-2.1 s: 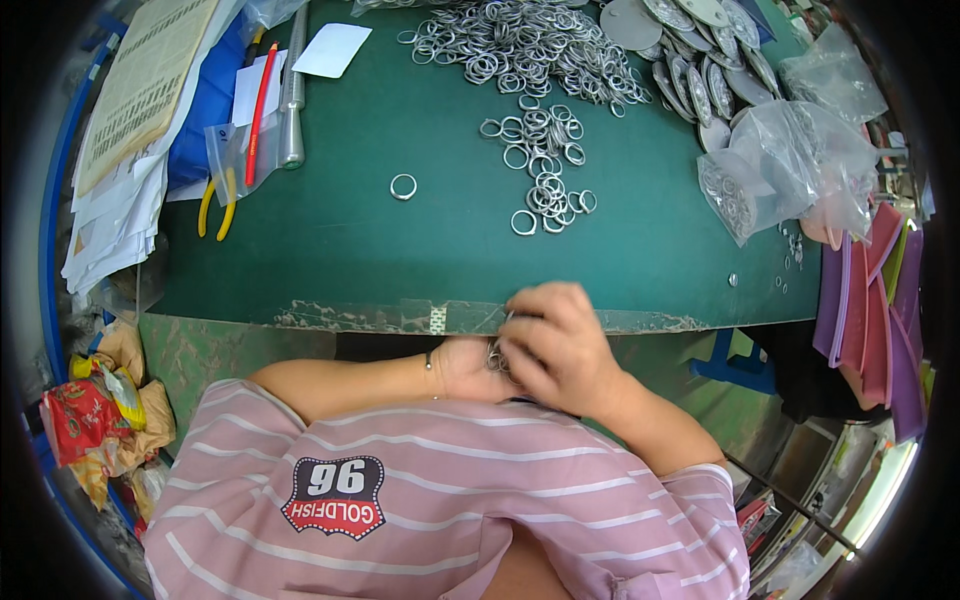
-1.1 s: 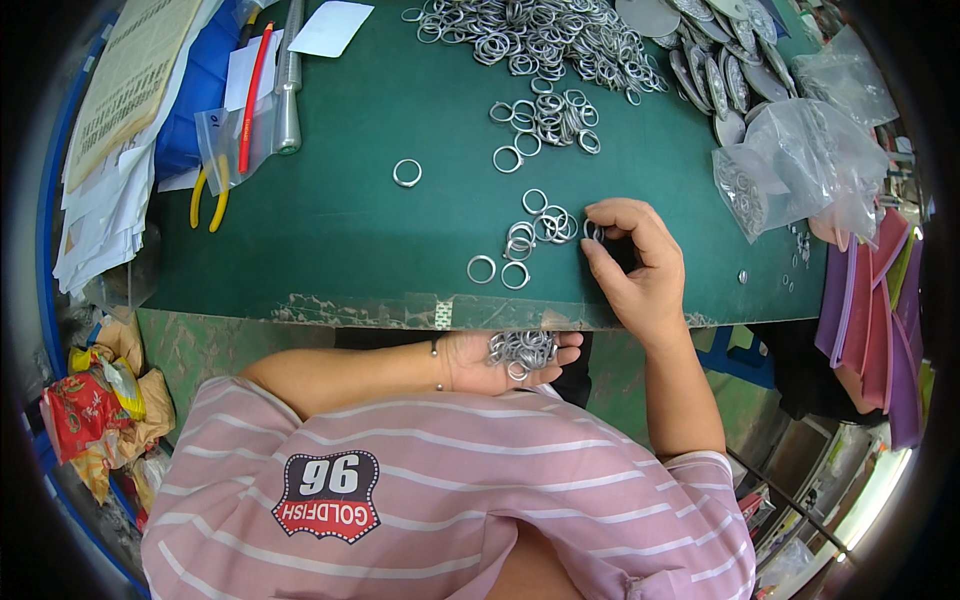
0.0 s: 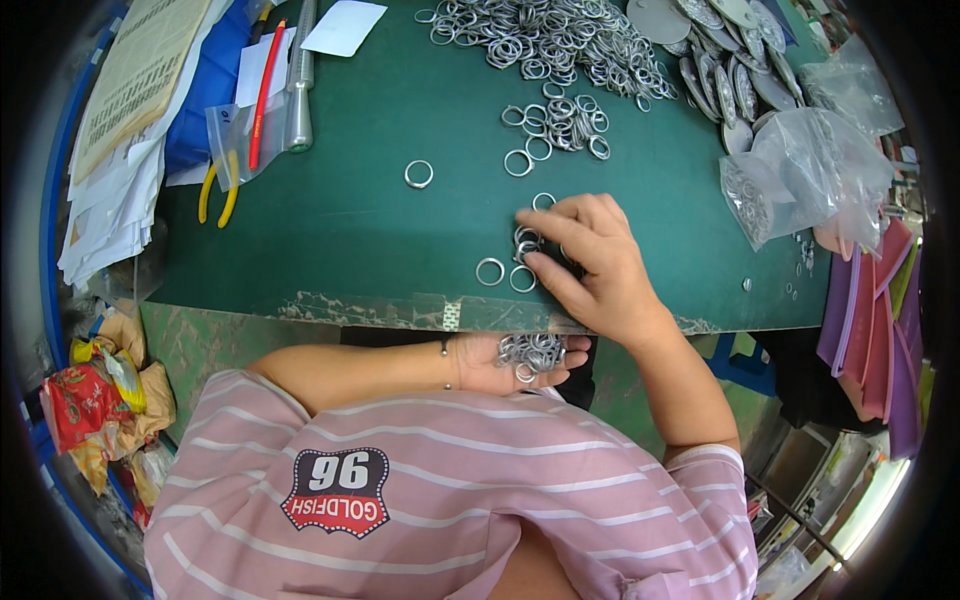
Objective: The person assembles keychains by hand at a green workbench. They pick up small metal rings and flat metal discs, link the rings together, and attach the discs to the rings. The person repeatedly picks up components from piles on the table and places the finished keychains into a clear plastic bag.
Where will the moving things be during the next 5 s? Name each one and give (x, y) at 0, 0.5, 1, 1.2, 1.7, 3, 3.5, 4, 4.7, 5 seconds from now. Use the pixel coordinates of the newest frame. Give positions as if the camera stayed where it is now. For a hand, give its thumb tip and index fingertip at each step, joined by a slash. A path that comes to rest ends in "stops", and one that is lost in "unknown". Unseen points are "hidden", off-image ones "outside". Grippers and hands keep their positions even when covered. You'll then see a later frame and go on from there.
handful of metal rings: (531, 354) (531, 354) (514, 372) (534, 356) (518, 370) (542, 321) hidden hidden hidden hidden
small cluster of metal rings: (566, 124) (566, 124) (566, 124) (566, 124) (566, 124) (566, 124) (566, 124) (578, 128) (592, 132) (582, 173)
silver metal ring: (418, 174) (418, 174) (418, 174) (418, 174) hidden (622, 283) (678, 256) (405, 21) hidden hidden
left hand: (540, 308)/(579, 324) (539, 305)/(579, 324) (528, 314)/(560, 331) (538, 314)/(579, 330) (544, 325)/(573, 331) (566, 264)/(600, 282) outside (394, 105)/(417, 95) (463, 95)/(459, 35) (474, 69)/(479, 15)
right hand: (545, 259)/(534, 226) (548, 279)/(526, 251) (535, 363)/(504, 352) (523, 230)/(493, 184) (529, 356)/(499, 353) (626, 293)/(627, 276) (686, 256)/(675, 253) (414, 9)/(408, 21) (562, 205)/(540, 181) (630, 159)/(634, 122)

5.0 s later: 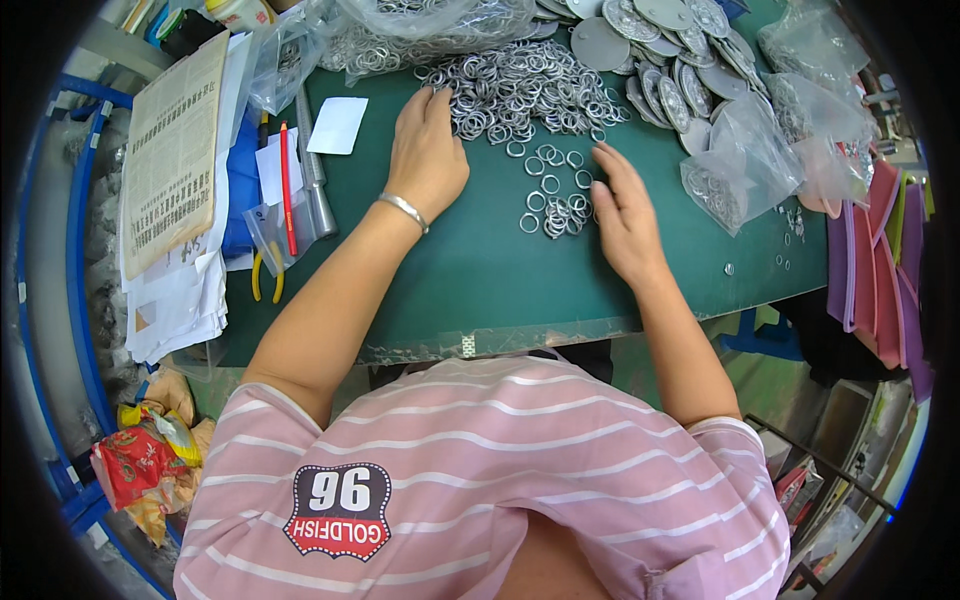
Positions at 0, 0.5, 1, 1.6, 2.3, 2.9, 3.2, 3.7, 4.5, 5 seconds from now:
clear plastic bag of rings: (427, 26) (427, 26) (427, 26) (427, 26) outside outside outside outside stops
large pile of metal rings: (522, 90) (522, 90) (535, 86) (515, 132) (520, 181) (520, 181) (520, 184) (519, 177) (538, 187) (520, 208)
small cluster of metal rings: (559, 207) (529, 233) (543, 240) (543, 240) hidden hidden hidden hidden hidden hidden
left hand: (454, 136)/(447, 87) (478, 215)/(502, 191) (490, 118)/(475, 81) (486, 92)/(468, 69) (433, 5)/(474, 43) outside outside (471, 78)/(462, 62) (528, 144)/(526, 115) (513, 70)/(514, 62)
right hand: (597, 186)/(596, 152) (559, 249)/(546, 214) (571, 134)/(583, 94) (518, 81)/(527, 51) (528, 68)/(533, 62) (507, 72)/(506, 51) (497, 110)/(481, 99) (487, 98)/(473, 80) (576, 118)/(573, 108) (591, 110)/(586, 89)

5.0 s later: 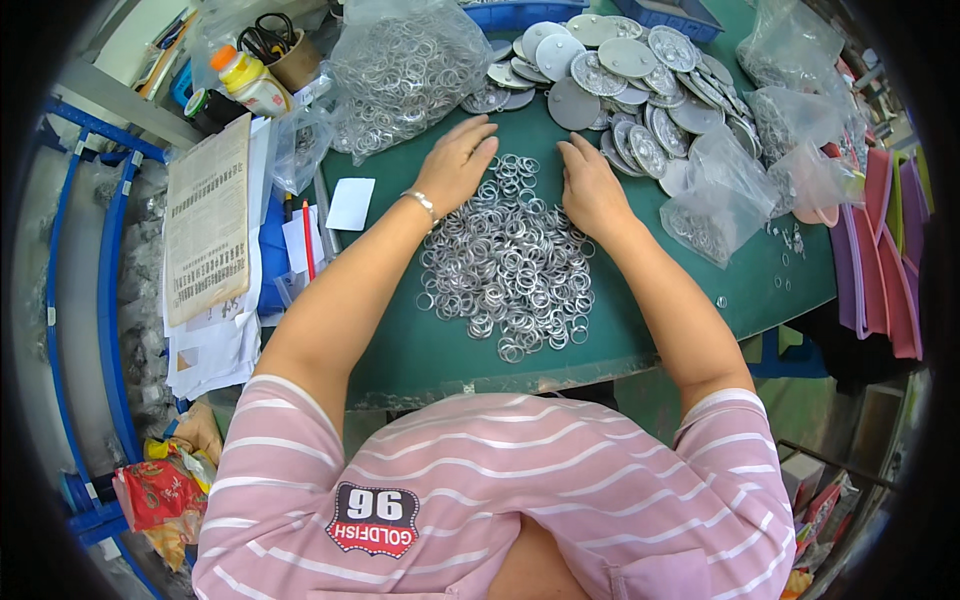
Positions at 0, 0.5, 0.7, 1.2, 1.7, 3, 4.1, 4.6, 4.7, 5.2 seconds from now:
clear plastic bag of rings: (405, 72) (405, 72) (398, 73) (432, 72) (429, 99) stops
silver metal ring: hidden hidden hidden hidden hidden (500, 259) (519, 232) (516, 254) (512, 252) hidden
silver metal ring: hidden hidden hidden hidden hidden (531, 250) (547, 229) (526, 238) (524, 240) hidden
left hand: (494, 143)/(497, 133) (475, 76)/(466, 32) (402, 28)/outside (405, 158)/(398, 164) (468, 130)/(440, 112) (493, 249)/(497, 244) (508, 232)/(506, 224) (506, 234)/(511, 232) (501, 234)/(508, 229) (428, 217)/(430, 207)
right hand: (571, 168)/(565, 149) (537, 140)/(521, 88) (462, 3)/outside (538, 81)/(540, 83) (594, 121)/(594, 111) (541, 234)/(531, 235) (537, 228)/(530, 223) (531, 229)/(521, 242) (524, 232)/(518, 249) (524, 73)/(515, 65)

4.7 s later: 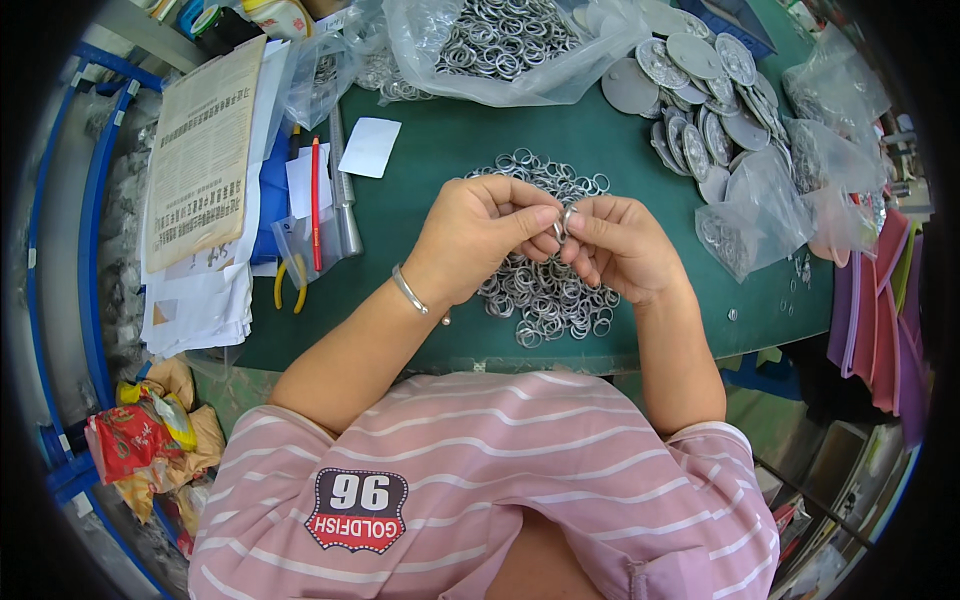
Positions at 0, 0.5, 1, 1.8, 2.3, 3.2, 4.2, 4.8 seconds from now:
silver metal ring: hidden hidden hidden hidden (541, 236) (524, 221) hidden hidden
left hand: (551, 210)/(555, 205) (464, 175)/(467, 163) (506, 205)/(517, 190) (511, 106)/(538, 89) (529, 232)/(522, 218) (509, 212)/(504, 186) (473, 192)/(475, 170) (484, 207)/(487, 196)
right hand: (571, 211)/(559, 227) (637, 47)/(628, 35) (559, 202)/(551, 193) (600, 83)/(597, 64) (553, 235)/(550, 218) (548, 228)/(536, 213) (577, 18)/outside (539, 195)/(535, 185)

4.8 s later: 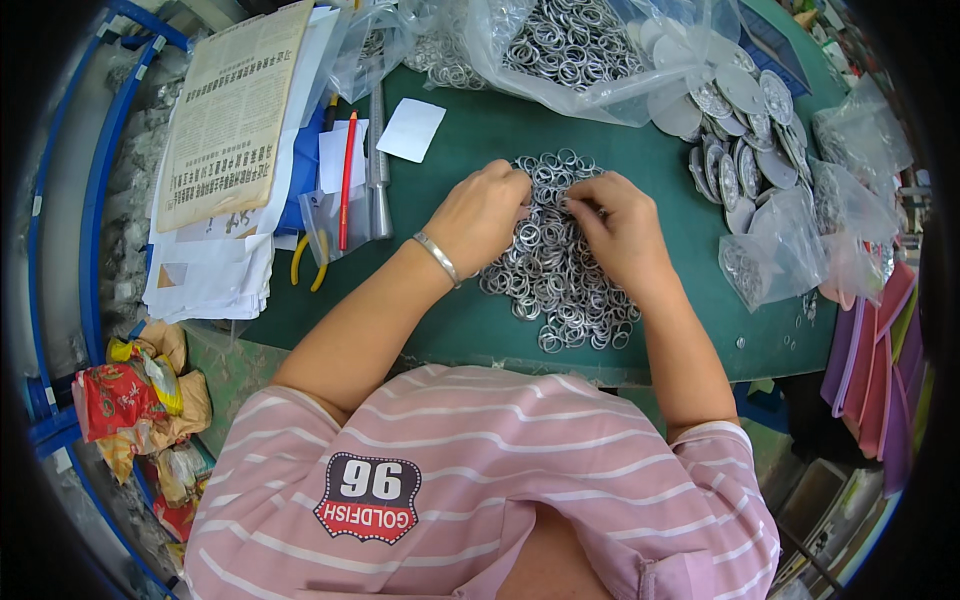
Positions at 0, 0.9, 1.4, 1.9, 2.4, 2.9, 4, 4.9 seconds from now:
silver metal ring: hidden hidden hidden hidden (582, 217) (552, 214) hidden hidden
left hand: (518, 206)/(522, 195) (546, 222)/(548, 213) (512, 187)/(515, 167) (523, 191)/(523, 179) (540, 210)/(544, 205) (528, 209)/(536, 206) (537, 178)/(534, 171) (517, 188)/(522, 177)
right hand: (576, 202)/(573, 191) (567, 229)/(568, 205) (577, 160)/(577, 145) (549, 185)/(540, 170) (570, 207)/(561, 198) (561, 209)/(556, 195) (572, 156)/(560, 143) (608, 140)/(593, 119)

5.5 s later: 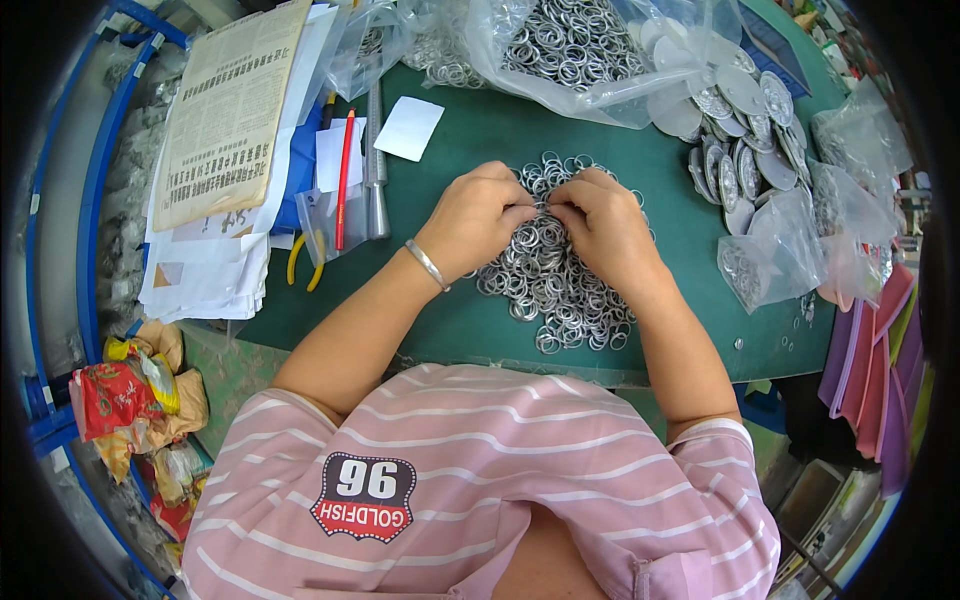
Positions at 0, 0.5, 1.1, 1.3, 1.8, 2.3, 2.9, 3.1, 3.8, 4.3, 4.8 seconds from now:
clear plastic bag of rings: (579, 51) (579, 51) (579, 51) (579, 51) (579, 51) (579, 51) (579, 51) (579, 51) (579, 51) (574, 29) (572, 48)
silver metal ring: hidden hidden hidden hidden (529, 208) (598, 140) (561, 126) (556, 127) (557, 129) hidden hidden
left hand: (530, 217)/(527, 203) (541, 228)/(544, 221) (497, 188)/(498, 179) (496, 196)/(495, 179) (525, 212)/(525, 198) (558, 120)/(581, 108) (542, 123)/(541, 108) (540, 126)/(538, 110) (535, 128)/(539, 113) (515, 190)/(524, 182) (526, 230)/(525, 201)
right hand: (558, 206)/(557, 198) (575, 219)/(565, 209) (654, 58)/(648, 32) (652, 52)/(647, 21) (584, 198)/(581, 188) (643, 117)/(636, 90) (573, 217)/(568, 212) (577, 207)/(574, 199) (645, 46)/(635, 19) (746, 51)/(738, 44) (701, 94)/(688, 87)

